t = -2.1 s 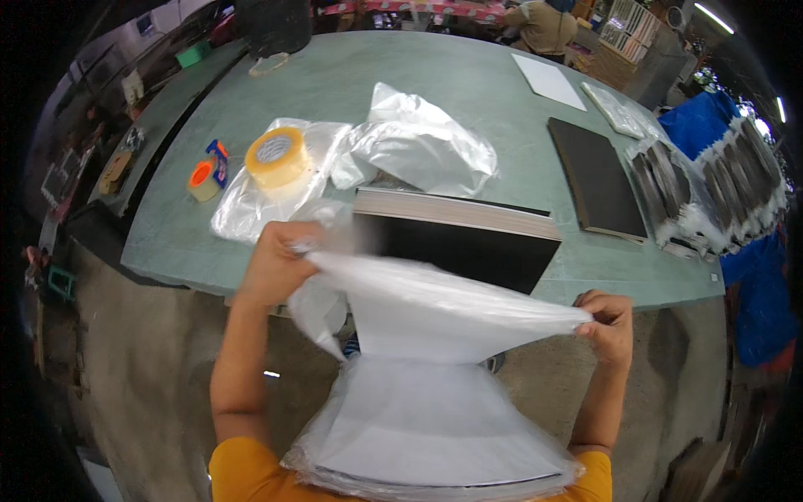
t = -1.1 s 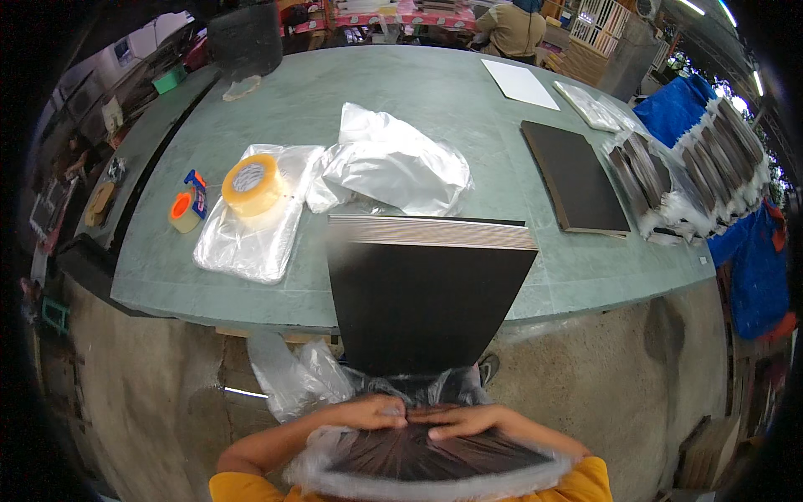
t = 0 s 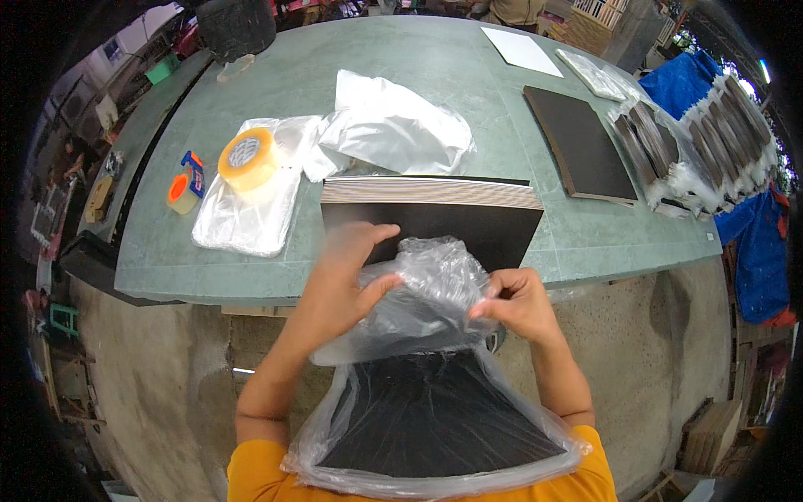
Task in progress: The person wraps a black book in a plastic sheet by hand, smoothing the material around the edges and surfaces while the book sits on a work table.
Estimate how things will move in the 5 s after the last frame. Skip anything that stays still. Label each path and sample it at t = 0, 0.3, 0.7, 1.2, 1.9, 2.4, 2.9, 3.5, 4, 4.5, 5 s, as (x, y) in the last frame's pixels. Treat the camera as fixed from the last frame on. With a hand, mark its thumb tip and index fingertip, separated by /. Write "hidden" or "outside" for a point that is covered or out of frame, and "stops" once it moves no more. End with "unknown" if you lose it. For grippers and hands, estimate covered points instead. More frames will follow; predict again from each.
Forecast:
black and white board: (464, 228) (464, 228) (464, 228) (464, 228) (464, 228) (464, 228) (464, 228) (464, 228) (464, 228) (431, 294) (416, 363)
clear plastic bag: (427, 295) (447, 306) (444, 300) (456, 329) (481, 333) (451, 302) (429, 331) (438, 307) (465, 315) (443, 265) (427, 371)
clear plastic bag: hidden hidden (315, 327) (312, 312) (370, 328) (381, 287) (340, 293) (303, 297) (293, 326) (293, 330) (279, 335)
left hand: (404, 284)/(399, 232) (355, 291)/(357, 287) (429, 319)/(423, 317) (444, 366)/(435, 350) (378, 268)/(395, 274) (411, 272)/(411, 261) (396, 288)/(402, 288) (371, 338)/(369, 321) (375, 405)/(354, 390) (297, 263)/(335, 213) (349, 354)/(348, 347)
right hand: (473, 305)/(479, 304) (522, 275)/(511, 271) (451, 296)/(452, 302) (485, 320)/(479, 302) (488, 298)/(476, 306) (481, 286)/(493, 271) (462, 372)/(452, 367) (514, 329)/(516, 316) (552, 258)/(557, 235) (560, 277)/(545, 237) (470, 347)/(468, 344)

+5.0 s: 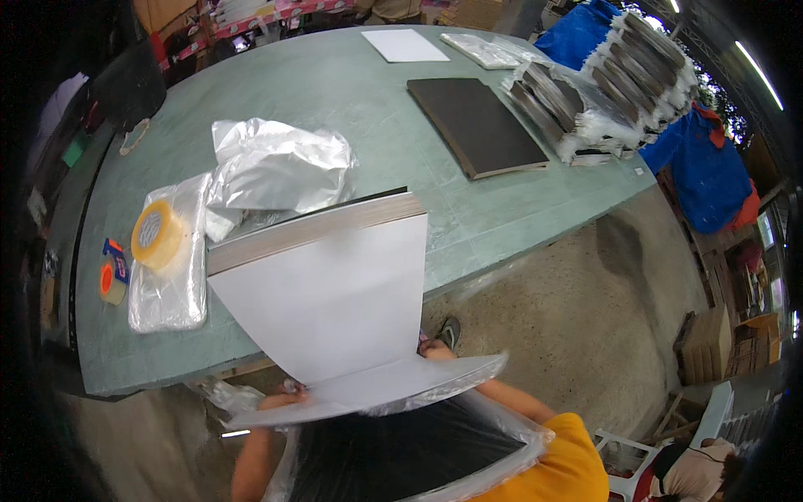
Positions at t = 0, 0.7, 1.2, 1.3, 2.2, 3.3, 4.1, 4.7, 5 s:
black and white board: (370, 387) (399, 436) (364, 443) stops
clear plastic bag: (383, 392) (401, 442) (369, 451) stops
clear plastic bag: (236, 397) (256, 392) (325, 318) (333, 333) (283, 309) (405, 363) (432, 334) (407, 327) (339, 339)
left hand: (305, 396)/(303, 389) (349, 388)/(346, 384) (285, 309)/(279, 304) (290, 319)/(283, 316) (168, 310)/(160, 307) (365, 353)/(356, 347) (348, 409)/(349, 404) (361, 453)/(351, 449) (287, 389)/(273, 383)
right hand: (419, 355)/(417, 352) (388, 402)/(381, 384) (366, 372)/(355, 347) (375, 370)/(361, 345) (397, 313)/(402, 320) (361, 347)/(371, 321) (444, 312)/(422, 297) (439, 298)/(431, 277) (437, 348)/(427, 336)

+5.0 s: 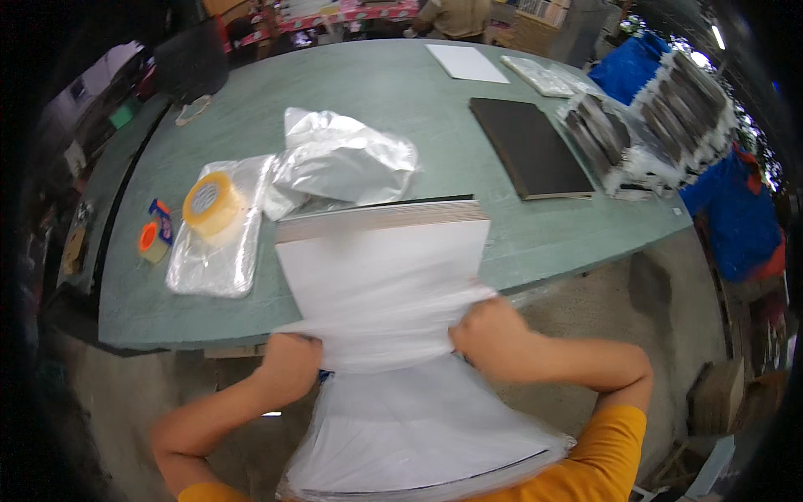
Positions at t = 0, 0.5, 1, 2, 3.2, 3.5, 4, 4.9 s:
black and white board: (386, 282) (384, 299) (390, 308) (404, 431) (402, 420) stops
clear plastic bag: (383, 329) (385, 268) (390, 279) (411, 447) (402, 430) stops
clear plastic bag: hidden hidden hidden hidden (362, 155) (362, 157) (346, 133) (371, 320)
left hand: (323, 367)/(310, 359) (254, 285)/(272, 229) (251, 302)/(272, 256) (361, 444)/(382, 441) (340, 121)/(338, 122) (333, 120)/(327, 127) (299, 108)/(303, 109) (301, 286)/(319, 288)
right hand: (478, 348)/(471, 336) (512, 256)/(490, 208) (515, 273)/(499, 233) (461, 443)/(426, 444) (408, 393)/(395, 386) (408, 391)/(396, 384) (407, 393)/(396, 386) (469, 319)/(423, 314)

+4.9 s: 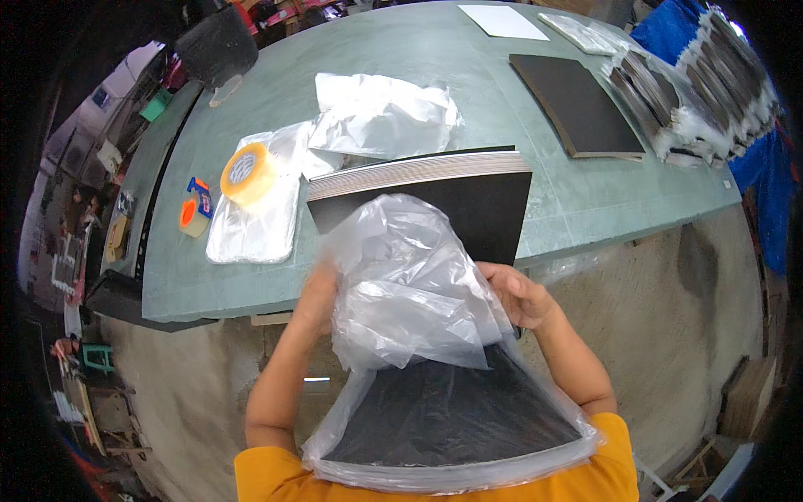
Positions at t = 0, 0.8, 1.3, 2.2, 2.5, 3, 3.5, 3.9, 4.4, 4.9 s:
black and white board: (470, 220) (470, 220) (470, 220) (470, 220) (470, 220) (470, 220) (470, 220) (470, 220) (470, 220) (416, 269)
clear plastic bag: (408, 282) (417, 292) (430, 282) (444, 288) (428, 289) (406, 273) (446, 283) (444, 333) (439, 312) (423, 233)
clear plastic bag: hidden hidden hidden hidden (291, 312) (318, 319) (308, 300) (320, 341) (306, 330) (315, 313)
left hand: (337, 249)/(357, 251) (430, 315)/(429, 271) (428, 299)/(441, 268) (359, 285)/(360, 281) (247, 280)/(240, 262) (294, 253)/(288, 254) (423, 297)/(422, 298) (361, 344)/(379, 318) (370, 375)/(360, 365) (305, 248)/(318, 201)
right hand: (509, 281)/(462, 276) (450, 291)/(448, 293) (468, 283)/(472, 282) (533, 252)/(522, 260) (513, 291)/(512, 296) (480, 293)/(478, 303) (452, 294)/(433, 274) (469, 361)/(463, 361) (515, 268)/(518, 259) (561, 223)/(533, 175)

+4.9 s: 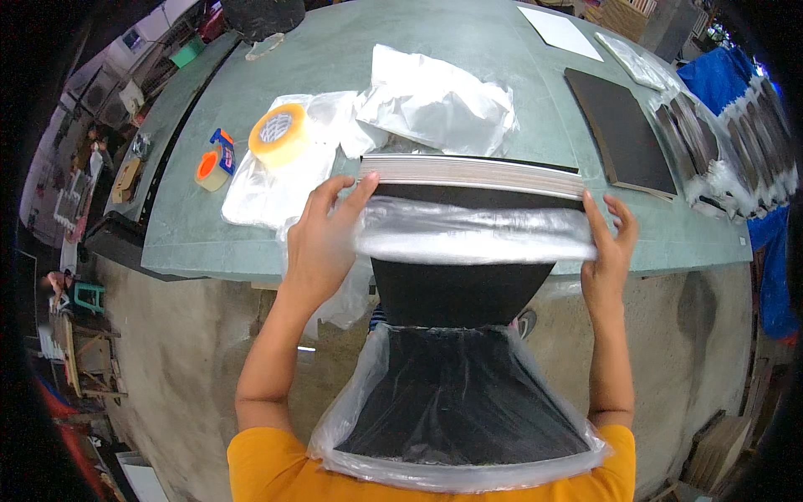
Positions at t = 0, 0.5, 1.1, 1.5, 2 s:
black and white board: (458, 270) (447, 317) (454, 375) (450, 401) (456, 405)
clear plastic bag: (474, 235) (448, 311) (454, 383) (449, 411) (456, 414)
clear plastic bag: (341, 299) (333, 345) (344, 297) (315, 311) (418, 325)
left hand: (340, 226)/(367, 178) (352, 298)/(360, 286) (363, 337)/(375, 327) (429, 341)/(426, 336) (402, 253)/(402, 260)
right hand: (599, 249)/(587, 199) (534, 332)/(526, 319) (585, 348)/(556, 348) (467, 361)/(463, 341) (480, 339)/(472, 315)

